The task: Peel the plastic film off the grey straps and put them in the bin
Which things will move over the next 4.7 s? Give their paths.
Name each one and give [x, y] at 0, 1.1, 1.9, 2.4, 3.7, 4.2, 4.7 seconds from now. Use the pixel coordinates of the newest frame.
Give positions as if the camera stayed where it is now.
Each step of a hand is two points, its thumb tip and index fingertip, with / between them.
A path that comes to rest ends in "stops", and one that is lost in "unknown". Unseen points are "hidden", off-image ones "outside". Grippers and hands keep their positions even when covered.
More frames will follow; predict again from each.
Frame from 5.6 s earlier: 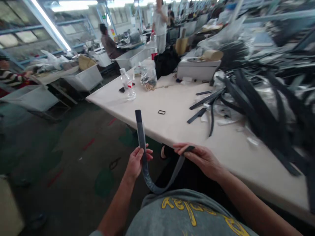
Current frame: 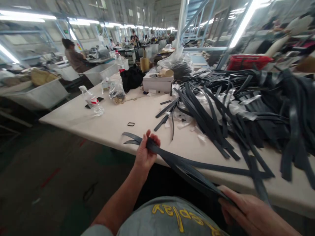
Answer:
bunch of grey straps: [185, 170] [154, 168] [161, 170] [172, 173] [224, 165] [223, 176] [246, 200]
left hand: [144, 136]/[148, 133] [139, 144]/[148, 144] [134, 144]/[139, 140] [133, 138]/[139, 135] [183, 133]/[192, 136] [187, 125]/[191, 125] [197, 143]/[198, 147]

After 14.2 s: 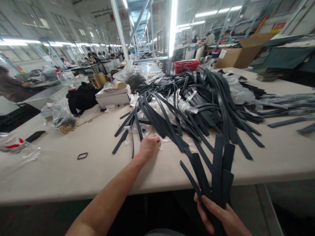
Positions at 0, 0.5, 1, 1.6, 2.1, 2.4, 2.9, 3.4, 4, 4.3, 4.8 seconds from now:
bunch of grey straps: [216, 187] [210, 191] [206, 186] [160, 172] [158, 163] [159, 162] [164, 161] [165, 160] [163, 159] [162, 163] [173, 160]
clear plastic film sleeve: [161, 142] [160, 142] [158, 143] [141, 189] [140, 188] [140, 187] [145, 196] [149, 192] [145, 194] [144, 196] [160, 196]
single grey strap: [191, 178] [189, 175] [185, 174] [140, 162] [139, 158] [141, 154] [148, 156] [150, 156] [147, 153] [145, 154] [152, 155]
left hand: [160, 142]/[159, 144] [160, 142]/[158, 140] [157, 144]/[155, 146] [138, 197]/[136, 194] [137, 208]/[140, 199] [135, 212]/[132, 218] [113, 162]/[114, 150] [103, 135]/[97, 130] [103, 136]/[98, 136] [125, 169]/[123, 179] [161, 211]/[164, 212]
right hand: [201, 193]/[193, 200] [196, 189]/[190, 194] [193, 188]/[186, 194] [147, 171]/[146, 173] [144, 166]/[148, 169] [146, 164]/[148, 166] [152, 164]/[152, 168] [154, 164]/[153, 169] [153, 165]/[152, 169] [151, 167]/[150, 169] [160, 168]/[160, 170]

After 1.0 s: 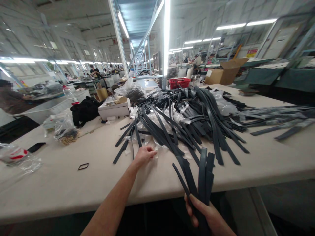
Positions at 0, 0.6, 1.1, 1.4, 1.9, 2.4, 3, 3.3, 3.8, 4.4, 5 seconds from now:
bunch of grey straps: [200, 190] [158, 178] [156, 170] [157, 169] [162, 168] [162, 167] [161, 166] [160, 169] [169, 166] outside outside
clear plastic film sleeve: [156, 152] [141, 197] [140, 196] [140, 195] [145, 204] [148, 200] [145, 201] [144, 202] [158, 201] [168, 178] [175, 184]
single grey strap: [182, 180] [139, 169] [139, 166] [141, 162] [147, 164] [149, 164] [146, 161] [145, 161] [151, 161] [203, 227] outside
left hand: [155, 153]/[153, 156] [138, 204]/[136, 202] [137, 216]/[140, 208] [135, 220]/[132, 227] [113, 172]/[113, 161] [103, 146]/[97, 141] [103, 147]/[99, 146] [126, 177]/[124, 187] [160, 216]/[163, 219] [174, 189]/[173, 194] [181, 194]/[182, 198]
right hand: [189, 192]/[184, 201] [147, 177]/[145, 181] [144, 173]/[147, 178] [145, 170]/[147, 174] [151, 171]/[151, 177] [153, 171]/[152, 177] [152, 172]/[150, 177] [150, 173]/[149, 176] [159, 173]/[159, 176] outside outside

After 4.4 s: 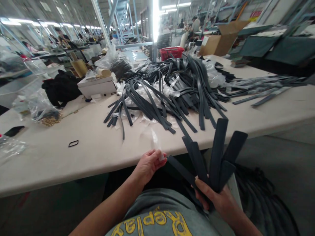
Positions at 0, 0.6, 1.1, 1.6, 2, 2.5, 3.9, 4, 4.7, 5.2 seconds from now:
bunch of grey straps: [215, 177] [216, 184] [192, 166] [188, 158] [104, 177] [75, 204] [101, 181] [98, 182] [83, 235] [131, 167]
clear plastic film sleeve: [157, 143] [162, 147] [159, 143] [148, 141] outside outside [70, 208] [73, 206] [88, 198] [64, 232]
single grey strap: [183, 172] [183, 179] [173, 162] [159, 157] [59, 213] [67, 223] [90, 200] [91, 200] [87, 202] [75, 230]
left hand: [161, 150]/[161, 154] [167, 153]/[168, 156] [177, 163]/[179, 165] [163, 164]/[171, 164] [66, 208]/[72, 197] [58, 225]/[69, 219] [80, 201]/[86, 199] [84, 199]/[92, 196] [93, 199]/[94, 199] [19, 230]/[22, 219]
right hand: [194, 177]/[197, 196] [195, 187]/[196, 196] [182, 174]/[182, 180] [166, 168]/[164, 168] [103, 200]/[111, 204] [81, 212]/[92, 213] [101, 193]/[110, 195] [97, 195]/[107, 198] [87, 212]/[82, 216] [120, 197]/[129, 200]

